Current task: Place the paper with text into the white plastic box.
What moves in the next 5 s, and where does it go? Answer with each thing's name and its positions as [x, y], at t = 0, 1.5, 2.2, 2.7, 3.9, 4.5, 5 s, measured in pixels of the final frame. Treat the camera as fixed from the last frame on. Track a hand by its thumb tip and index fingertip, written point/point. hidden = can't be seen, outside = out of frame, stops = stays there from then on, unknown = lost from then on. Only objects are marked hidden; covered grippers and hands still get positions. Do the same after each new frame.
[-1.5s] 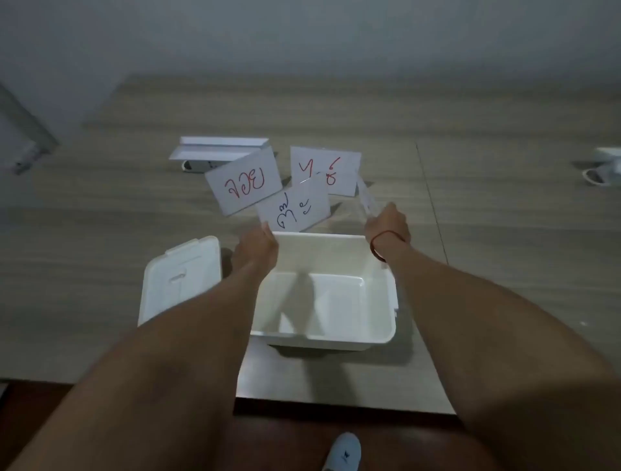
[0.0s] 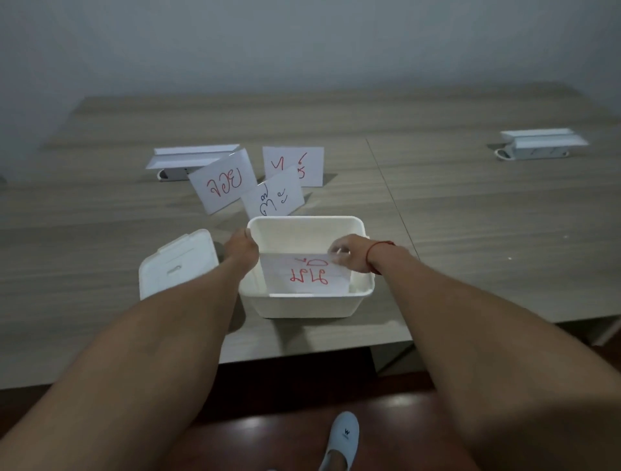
white plastic box: [308, 267] [322, 216] [321, 226] [304, 212] [284, 202] [288, 206] [281, 199]
paper card with dark blue text: [274, 196] [264, 196] [315, 193] [299, 223] hidden hidden hidden
paper card with red text จอย: [223, 181] [223, 181] [223, 181] [223, 181] [230, 148] [283, 165] [286, 208]
left hand: [248, 231]/[251, 239] [263, 173]/[263, 178] [310, 171]/[308, 175] [302, 210]/[295, 212] [212, 144]/[212, 143] [261, 143]/[264, 150] [265, 181]/[261, 196]
right hand: [332, 258]/[328, 258] [370, 191]/[370, 170] [360, 197]/[375, 177] [345, 189]/[356, 169] [318, 169]/[331, 167] [333, 185]/[340, 179] [331, 177]/[336, 177]

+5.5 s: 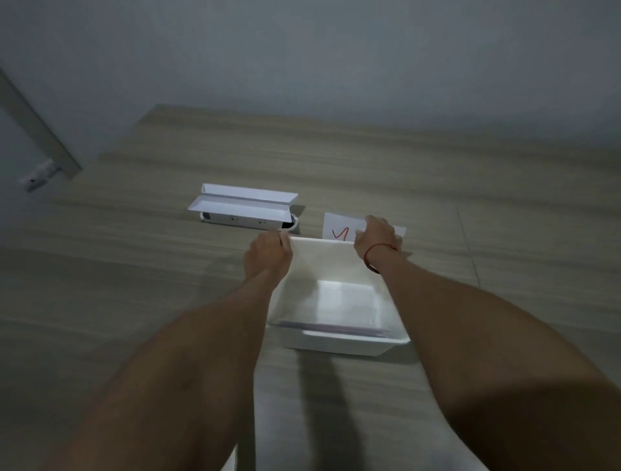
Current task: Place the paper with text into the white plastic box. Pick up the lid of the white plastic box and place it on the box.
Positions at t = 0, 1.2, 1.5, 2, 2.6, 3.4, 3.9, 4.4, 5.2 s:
white plastic box: [335, 297] [339, 300] [337, 310] [340, 301] [335, 324] stops
white box lid with handle: outside outside outside outside outside outside hidden [166, 437] [397, 346]
paper card with red text ไอซ์: [357, 231] [351, 221] [344, 292] [339, 321] hidden hidden hidden hidden hidden
left hand: [280, 229]/[278, 243] [273, 285]/[268, 276] [271, 289]/[270, 277] [268, 275]/[266, 277] [124, 354]/[117, 366] [126, 332]/[121, 322] [160, 253]/[180, 248] [239, 280]/[238, 283] [287, 261]/[271, 267]
right hand: [360, 229]/[367, 222] [370, 198]/[364, 183] [356, 262]/[349, 258] [345, 278]/[338, 277] [200, 323]/[218, 320] [205, 302]/[234, 308] [243, 181]/[236, 213] [360, 260]/[368, 248] [428, 279]/[434, 288]

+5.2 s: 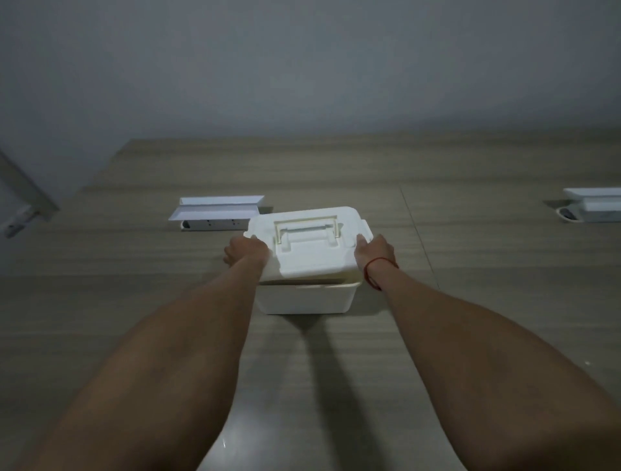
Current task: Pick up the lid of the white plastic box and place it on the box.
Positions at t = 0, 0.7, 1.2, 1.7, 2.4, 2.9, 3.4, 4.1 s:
white plastic box: [307, 288] [307, 288] [307, 288] [307, 288] [307, 288] [307, 288] [304, 288] [302, 252]
white box lid with handle: [309, 243] [303, 251] [303, 251] [301, 253] [303, 253] [302, 251] [303, 252] [300, 218]
left hand: [253, 238]/[242, 246] [251, 245]/[242, 252] [253, 244]/[239, 257] [254, 245]/[235, 255] [250, 247]/[253, 259] [247, 242]/[250, 249] [274, 246]/[244, 243] [273, 211]/[246, 211]
right hand: [362, 233]/[372, 243] [354, 247]/[367, 255] [352, 245]/[366, 255] [340, 243]/[356, 262] [336, 243]/[339, 255] [356, 241]/[362, 245] [333, 246]/[359, 243] [329, 210]/[353, 212]

